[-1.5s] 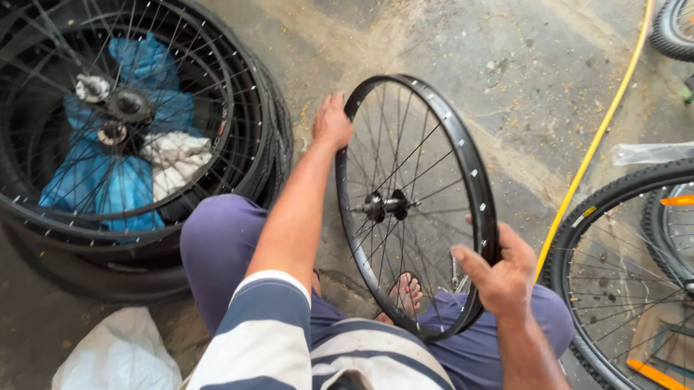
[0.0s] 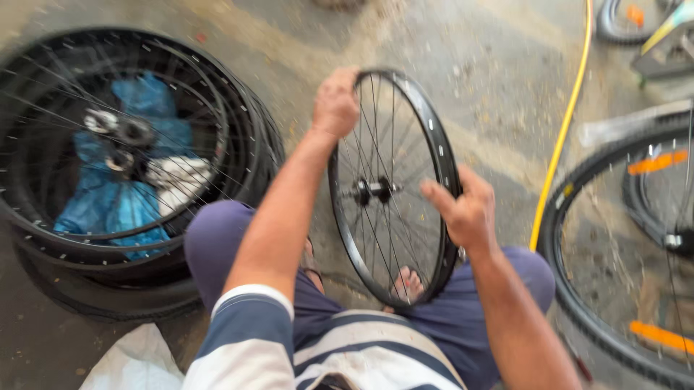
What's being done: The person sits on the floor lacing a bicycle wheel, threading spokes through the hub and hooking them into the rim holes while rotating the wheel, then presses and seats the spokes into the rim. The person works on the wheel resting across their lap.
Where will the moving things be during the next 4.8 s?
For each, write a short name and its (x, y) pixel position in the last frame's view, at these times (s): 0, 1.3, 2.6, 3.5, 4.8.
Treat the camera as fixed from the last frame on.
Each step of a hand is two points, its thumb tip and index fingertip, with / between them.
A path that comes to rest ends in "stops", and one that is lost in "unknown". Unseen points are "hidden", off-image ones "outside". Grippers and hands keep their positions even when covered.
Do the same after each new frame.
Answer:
left hand: (356, 85)/(361, 62) (383, 190)/(370, 186) (419, 237)/(418, 225) (416, 235)/(414, 222) (426, 233)/(425, 222)
right hand: (423, 185)/(437, 184) (434, 155)/(447, 164) (467, 265)/(458, 269) (432, 256)/(438, 251) (445, 159)/(455, 169)

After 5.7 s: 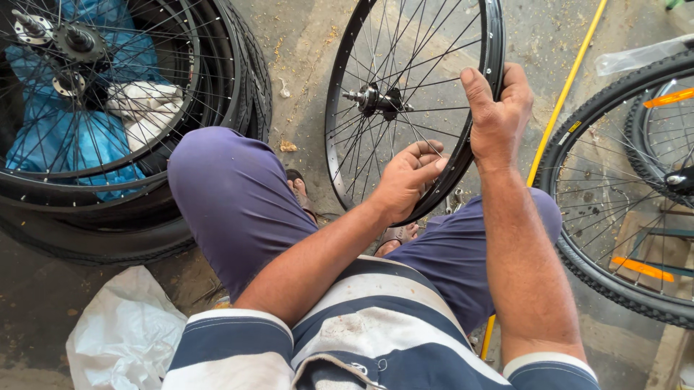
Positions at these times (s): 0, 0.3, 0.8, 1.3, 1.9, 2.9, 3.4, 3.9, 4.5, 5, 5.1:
black spoked bicycle wheel without tire: (403, 102) (404, 101) (403, 99) (409, 96) (405, 95) (386, 90) (386, 90) (389, 90) (395, 94) stops
left hand: (440, 158)/(440, 149) (409, 132)/(398, 135) (357, 136)/(358, 131) (389, 150)/(389, 146) (418, 172)/(414, 166) (411, 146)/(407, 141) (410, 144)/(408, 139) (414, 145)/(410, 142) (426, 158)/(434, 149) (435, 155)/(437, 156) (437, 153)/(441, 155)
right hand: (468, 70)/(479, 82) (470, 68)/(483, 76) (465, 67)/(478, 73) (472, 60)/(484, 66) (489, 38)/(487, 71) (449, 190)/(446, 186) (437, 174)/(436, 165) (428, 163)/(434, 153) (433, 160)/(447, 126) (435, 178)/(453, 123) (435, 178)/(454, 123)

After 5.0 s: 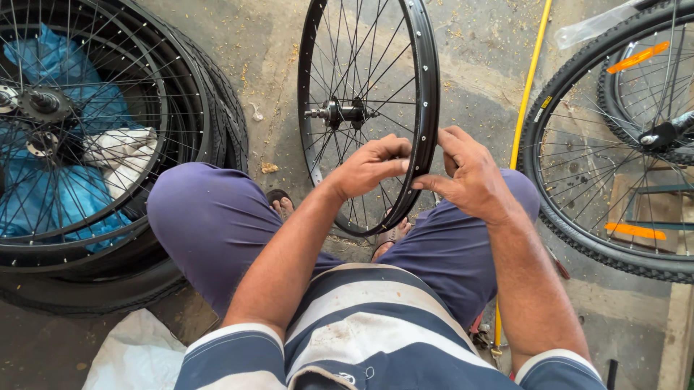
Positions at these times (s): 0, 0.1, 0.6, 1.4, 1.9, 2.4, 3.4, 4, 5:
black spoked bicycle wheel without tire: (362, 112) (364, 112) (362, 111) (359, 107) (359, 109) (363, 102) (357, 90) (352, 91) (350, 87)
left hand: (411, 164)/(415, 164) (413, 162)/(418, 162) (413, 159)/(415, 162) (391, 153)/(400, 149) (370, 154)/(367, 154) (392, 161)/(393, 157) (391, 145)/(392, 139) (384, 142)/(385, 135) (381, 144)/(383, 132)
right hand: (414, 188)/(423, 131) (414, 187)/(424, 131) (415, 182)/(423, 125) (400, 176)/(409, 119) (412, 167)/(421, 111) (420, 133)/(427, 108) (425, 199)/(431, 196) (418, 192)/(420, 180) (392, 151)/(419, 136)

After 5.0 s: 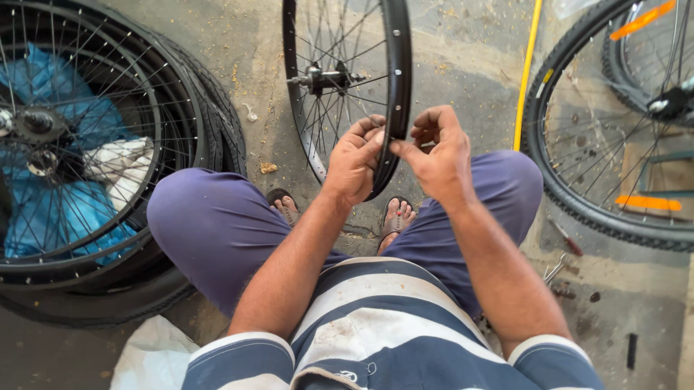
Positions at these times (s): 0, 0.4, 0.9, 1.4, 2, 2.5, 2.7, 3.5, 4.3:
black spoked bicycle wheel without tire: (343, 79) (342, 79) (375, 61) (377, 61) (380, 66) stops
long silver ring spanner: hidden hidden (455, 191) (479, 186) (514, 195) stops
left hand: (379, 135)/(380, 123) (352, 127)/(353, 119) (366, 120)/(362, 108) (373, 111)/(368, 109) (375, 112)/(371, 109) (375, 111)/(372, 108) (374, 113)/(373, 110) (372, 115)/(372, 110) (376, 110)/(377, 106)
right hand: (391, 142)/(417, 124) (509, 165)/(533, 158) (463, 211)/(468, 207) (458, 211)/(459, 207) (463, 213)/(463, 212) (472, 207)/(473, 203) (471, 211)/(473, 207) (472, 196)/(469, 195) (451, 185)/(454, 183)

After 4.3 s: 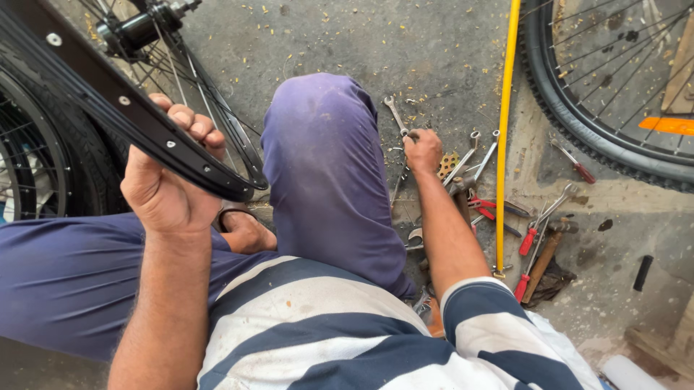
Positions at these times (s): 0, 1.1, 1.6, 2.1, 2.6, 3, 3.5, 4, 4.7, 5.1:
black spoked bicycle wheel without tire: (132, 48) (149, 56) (154, 66) (146, 21) (118, 21) (1, 49) (87, 25) (60, 52) (39, 71) (61, 64)
left hand: (143, 136)/(163, 116) (159, 132)/(175, 105) (165, 138)/(180, 120) (228, 107)/(233, 80) (231, 101)/(232, 80) (181, 67)/(134, 73) (244, 103)/(239, 94) (230, 120)/(225, 100) (202, 122)/(194, 99) (234, 129)/(241, 117)
right hand: (403, 133)/(408, 129) (403, 158)/(406, 154) (400, 154)/(401, 149) (447, 107)/(453, 103) outside outside outside outside outside outside

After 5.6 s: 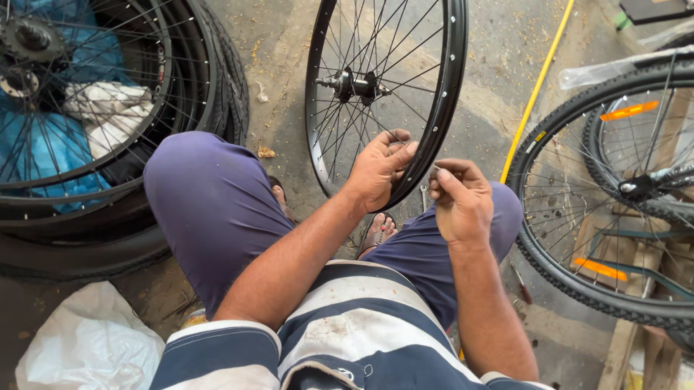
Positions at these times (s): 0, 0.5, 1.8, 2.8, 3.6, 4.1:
left hand: (411, 144)/(407, 135) (412, 151)/(407, 143) (405, 145)/(400, 133) (401, 143)/(396, 132) (391, 143)/(391, 142) (405, 143)/(405, 135)
right hand: (441, 172)/(441, 164) (425, 171)/(431, 164) (425, 194)/(421, 187) (456, 137)/(457, 149) (428, 63)/(446, 81) (439, 164)/(440, 160)

